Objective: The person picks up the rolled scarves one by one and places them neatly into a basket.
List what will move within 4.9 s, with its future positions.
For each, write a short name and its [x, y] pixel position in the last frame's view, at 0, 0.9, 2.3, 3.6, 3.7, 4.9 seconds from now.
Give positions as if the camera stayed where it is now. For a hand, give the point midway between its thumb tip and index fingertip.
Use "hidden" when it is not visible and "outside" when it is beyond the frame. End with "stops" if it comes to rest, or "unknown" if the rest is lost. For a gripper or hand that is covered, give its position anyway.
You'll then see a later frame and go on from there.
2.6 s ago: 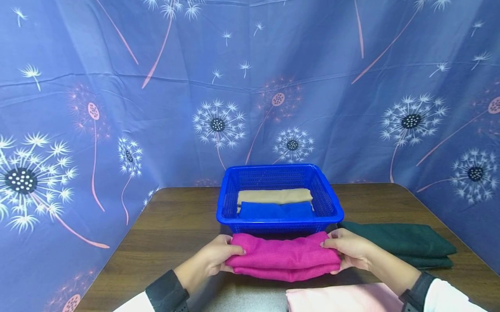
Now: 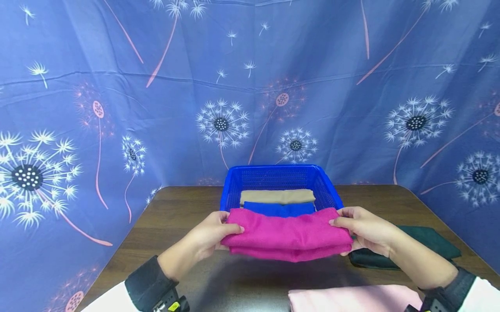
magenta rolled scarf: [287, 235] [284, 219] [280, 201] [276, 183] [276, 183] [277, 191]
left hand: [246, 228] [247, 212] [248, 195] [249, 180] [249, 180] [248, 187]
right hand: [333, 225] [329, 210] [320, 190] [313, 173] [313, 173] [312, 185]

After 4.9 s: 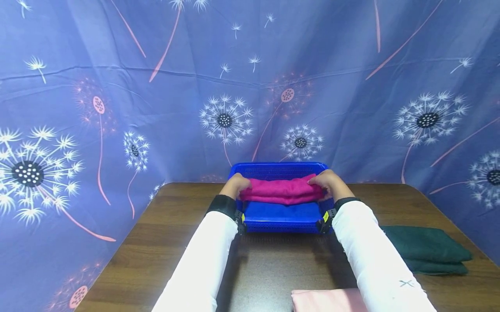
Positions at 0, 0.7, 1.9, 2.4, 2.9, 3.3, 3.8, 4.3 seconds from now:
left hand: [252, 185] [252, 188] [267, 197] [278, 220] [278, 248] [282, 273] [285, 297] outside
right hand: [317, 184] [322, 183] [322, 198] [326, 212] [329, 232] [327, 248] [334, 263] [360, 262]

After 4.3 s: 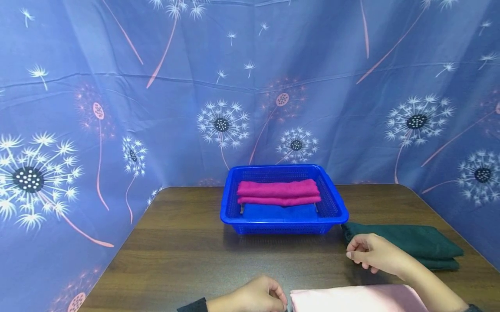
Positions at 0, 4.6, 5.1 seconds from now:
pale pink rolled scarf: [355, 302] [330, 290] [317, 289]
left hand: outside [277, 281] [264, 278]

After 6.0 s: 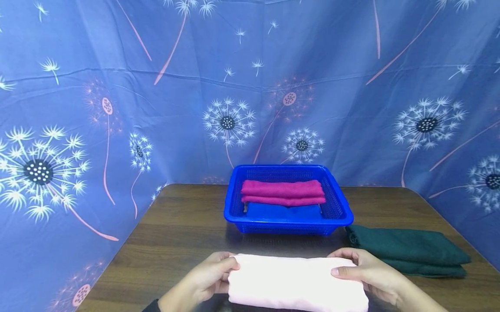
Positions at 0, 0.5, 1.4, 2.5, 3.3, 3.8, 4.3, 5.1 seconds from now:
pale pink rolled scarf: [296, 283] [289, 278] [287, 257] [294, 223] [293, 205] [290, 197] [287, 203] [287, 206]
left hand: [247, 269] [240, 264] [239, 246] [247, 213] [249, 196] [252, 190] [250, 196] [249, 202]
right hand: [336, 265] [332, 261] [331, 241] [335, 211] [332, 197] [328, 190] [328, 195] [327, 201]

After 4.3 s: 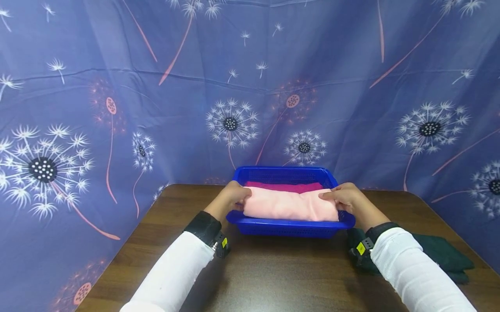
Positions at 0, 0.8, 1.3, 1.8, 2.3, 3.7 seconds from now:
left hand: [252, 197] [251, 204] [251, 204] [251, 204] [247, 201] [304, 246]
right hand: [330, 197] [329, 204] [329, 206] [329, 206] [335, 206] [365, 226]

